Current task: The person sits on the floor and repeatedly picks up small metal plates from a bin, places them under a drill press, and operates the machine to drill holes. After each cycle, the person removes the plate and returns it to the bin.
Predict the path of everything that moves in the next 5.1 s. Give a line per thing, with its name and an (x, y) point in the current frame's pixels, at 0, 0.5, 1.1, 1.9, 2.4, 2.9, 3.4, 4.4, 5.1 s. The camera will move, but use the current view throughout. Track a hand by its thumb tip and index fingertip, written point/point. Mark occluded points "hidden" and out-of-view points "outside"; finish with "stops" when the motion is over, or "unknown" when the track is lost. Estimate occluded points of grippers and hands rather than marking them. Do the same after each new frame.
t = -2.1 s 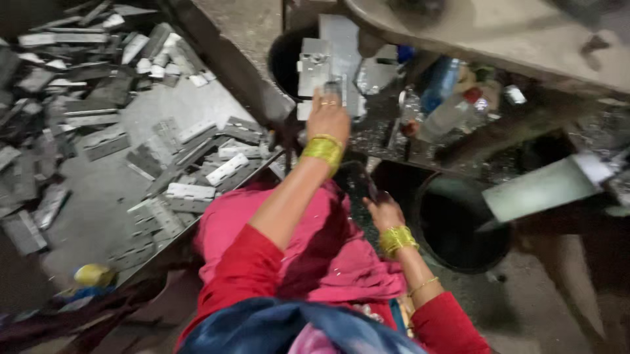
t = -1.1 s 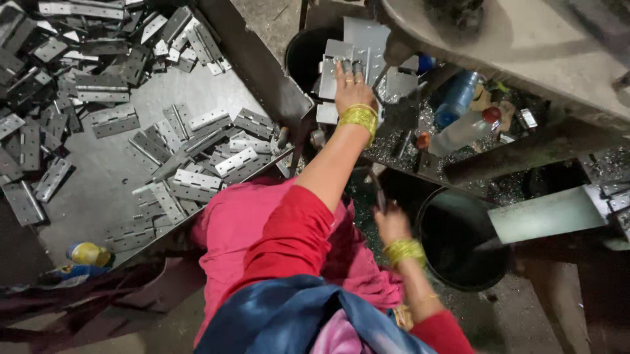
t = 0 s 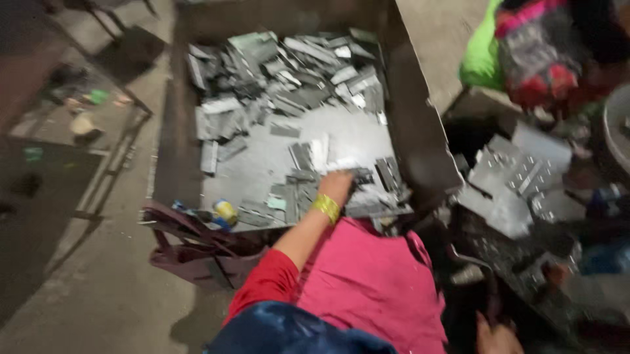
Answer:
bent metal lever handle: (493, 293) (526, 256) (519, 280) (488, 286) (472, 301) (475, 301) (482, 289) (530, 273) (505, 270)
small stack of steel hinges: (360, 178) (406, 222) (510, 200) (502, 186) (508, 184) (507, 177) (514, 169) (524, 211) (502, 205)
left hand: (345, 181)/(347, 180) (390, 221)/(398, 206) (496, 237)/(498, 231) (494, 217)/(491, 208) (495, 214)/(496, 202) (498, 205)/(499, 191) (498, 200)/(501, 185) (526, 203)/(533, 208) (493, 229)/(489, 220)
right hand: (480, 304)/(497, 311) (403, 244)/(403, 228) (517, 282)/(526, 291) (469, 306)/(482, 319) (472, 306)/(483, 315) (472, 307)/(484, 314) (463, 313)/(469, 319) (513, 276)/(522, 275) (505, 275)/(514, 277)

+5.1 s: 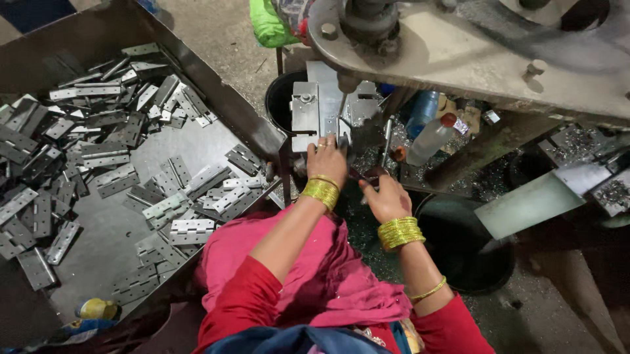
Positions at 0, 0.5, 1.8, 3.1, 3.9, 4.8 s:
bent metal lever handle: (362, 178) (366, 212) (369, 211) (380, 211) (369, 192) (372, 203)
small stack of steel hinges: (335, 132) (328, 123) (324, 107) hidden hidden hidden
small stack of steel hinges: hidden hidden hidden (234, 184) (327, 114) (328, 104)
left hand: (340, 153)/(335, 148) (335, 145)/(328, 138) (333, 129)/(329, 118) (237, 179)/(238, 173) (341, 144)/(329, 135) (337, 135)/(331, 126)
right hand: (360, 183)/(369, 179) (361, 218)/(370, 208) (365, 220)/(378, 217) (379, 230)/(394, 226) (362, 203)/(376, 199) (367, 222)/(379, 220)

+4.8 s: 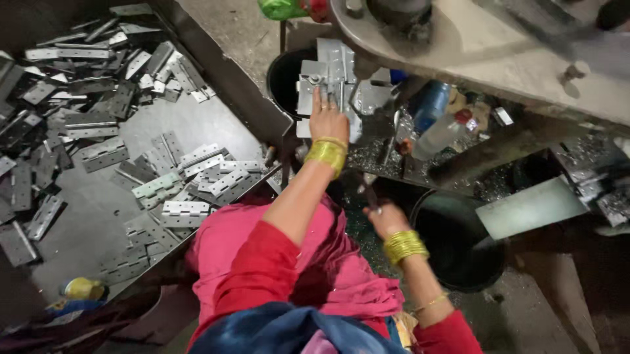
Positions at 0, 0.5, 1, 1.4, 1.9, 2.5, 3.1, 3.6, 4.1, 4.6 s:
bent metal lever handle: (370, 193) (370, 191) (368, 170) (372, 170) (370, 178) (369, 200) (374, 190) (372, 195) (381, 198) (369, 195)
small stack of steel hinges: (335, 87) (332, 82) (342, 122) (346, 111) (338, 105) (336, 96) (332, 83) hidden hidden hidden
small stack of steel hinges: hidden hidden hidden hidden hidden hidden hidden hidden (202, 159) (280, 164)
left hand: (341, 120)/(335, 110) (340, 113)/(335, 102) (331, 138)/(331, 128) (360, 115)/(358, 112) (352, 128)/(342, 124) (348, 125)/(339, 114) (341, 116)/(337, 106) (306, 160)/(305, 151) (213, 167)/(205, 157) (278, 158)/(268, 154)
right hand: (364, 212)/(375, 210) (364, 213)/(374, 213) (371, 175)/(398, 158) (368, 177)/(384, 175) (361, 194)/(377, 193) (367, 207)/(379, 203) (366, 216)/(378, 218) (370, 212)/(384, 208) (376, 217)/(391, 215) (365, 211)/(376, 207)

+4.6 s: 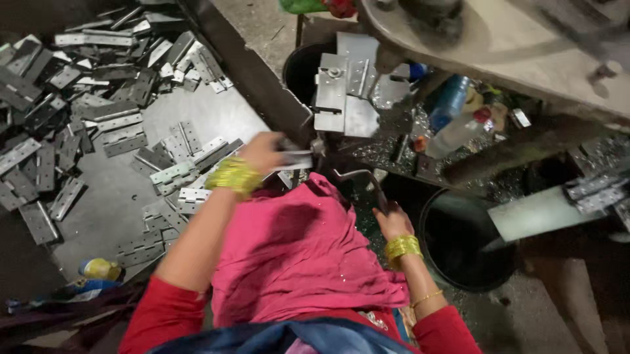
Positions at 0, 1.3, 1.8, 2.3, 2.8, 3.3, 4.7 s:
bent metal lever handle: (380, 193) (382, 189) (383, 186) (377, 202) (378, 175) (380, 177) (387, 183)
small stack of steel hinges: (293, 157) (351, 89) (351, 83) (353, 74) (354, 118) (352, 115) (352, 75)
left hand: (292, 151)/(283, 147) (358, 122)/(352, 116) (356, 112)/(349, 104) (358, 103)/(354, 94) (356, 141)/(362, 129) (354, 141)/(350, 133) (360, 110)/(356, 101)
right hand: (375, 209)/(387, 204) (375, 204)/(387, 205) (373, 208)/(385, 208) (374, 210)/(387, 208) (377, 182)/(390, 175) (372, 186)/(385, 184) (380, 208)/(388, 207)

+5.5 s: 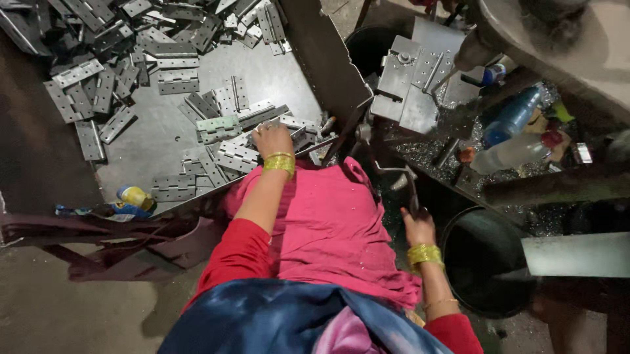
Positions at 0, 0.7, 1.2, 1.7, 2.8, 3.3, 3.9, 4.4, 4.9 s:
bent metal lever handle: (413, 193) (416, 185) (409, 198) (418, 186) (415, 187) (417, 177) (419, 176) (409, 196) (410, 194)
small stack of steel hinges: (276, 128) (409, 98) (413, 88) (413, 82) (417, 66) (415, 81) (414, 91) stops
left hand: (281, 133)/(280, 129) (410, 137)/(404, 136) (413, 122)/(404, 113) (412, 118)/(406, 111) (413, 100)/(414, 88) (401, 119)/(403, 106) (416, 125)/(414, 116) (420, 116)/(409, 107) (412, 119)/(405, 112)
right hand: (405, 206)/(419, 209) (407, 201)/(419, 203) (403, 207)/(415, 207) (408, 200)/(421, 199) (400, 208)/(408, 211) (416, 192)/(430, 193) (414, 187)/(424, 184) (404, 202)/(415, 201) (405, 200)/(414, 208)

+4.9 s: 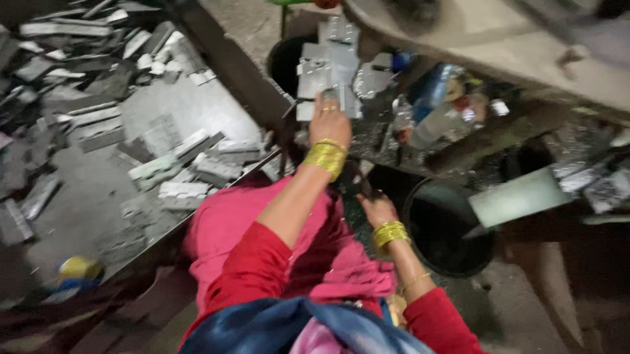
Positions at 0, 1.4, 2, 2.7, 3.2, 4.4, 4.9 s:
small stack of steel hinges: (335, 87) (334, 63) hidden hidden hidden hidden hidden
small stack of steel hinges: hidden hidden (218, 152) (301, 144) (338, 96) (335, 83) (334, 70)
left hand: (343, 115)/(336, 110) (344, 98)/(338, 89) (239, 157)/(230, 142) (290, 146)/(284, 135) (346, 127)/(338, 122) (348, 113)/(339, 106) (341, 102)/(338, 98)

